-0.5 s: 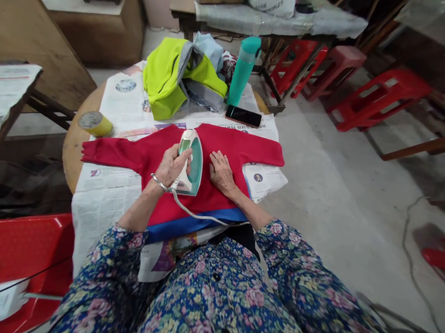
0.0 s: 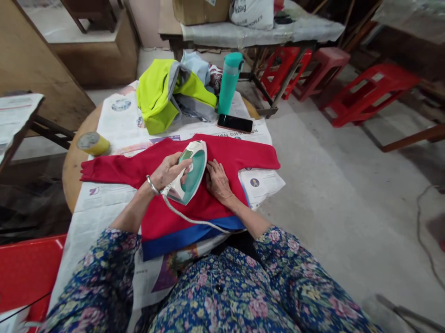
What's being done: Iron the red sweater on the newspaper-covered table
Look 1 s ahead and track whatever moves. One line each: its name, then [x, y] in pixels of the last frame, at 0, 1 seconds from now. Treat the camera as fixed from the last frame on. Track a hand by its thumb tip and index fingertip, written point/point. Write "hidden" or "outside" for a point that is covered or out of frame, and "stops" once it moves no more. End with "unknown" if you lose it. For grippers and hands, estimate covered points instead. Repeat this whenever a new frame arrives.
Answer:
teal and white clothes iron: [188, 172] [171, 174]
left hand: [198, 160]/[185, 165] [175, 158]/[163, 164]

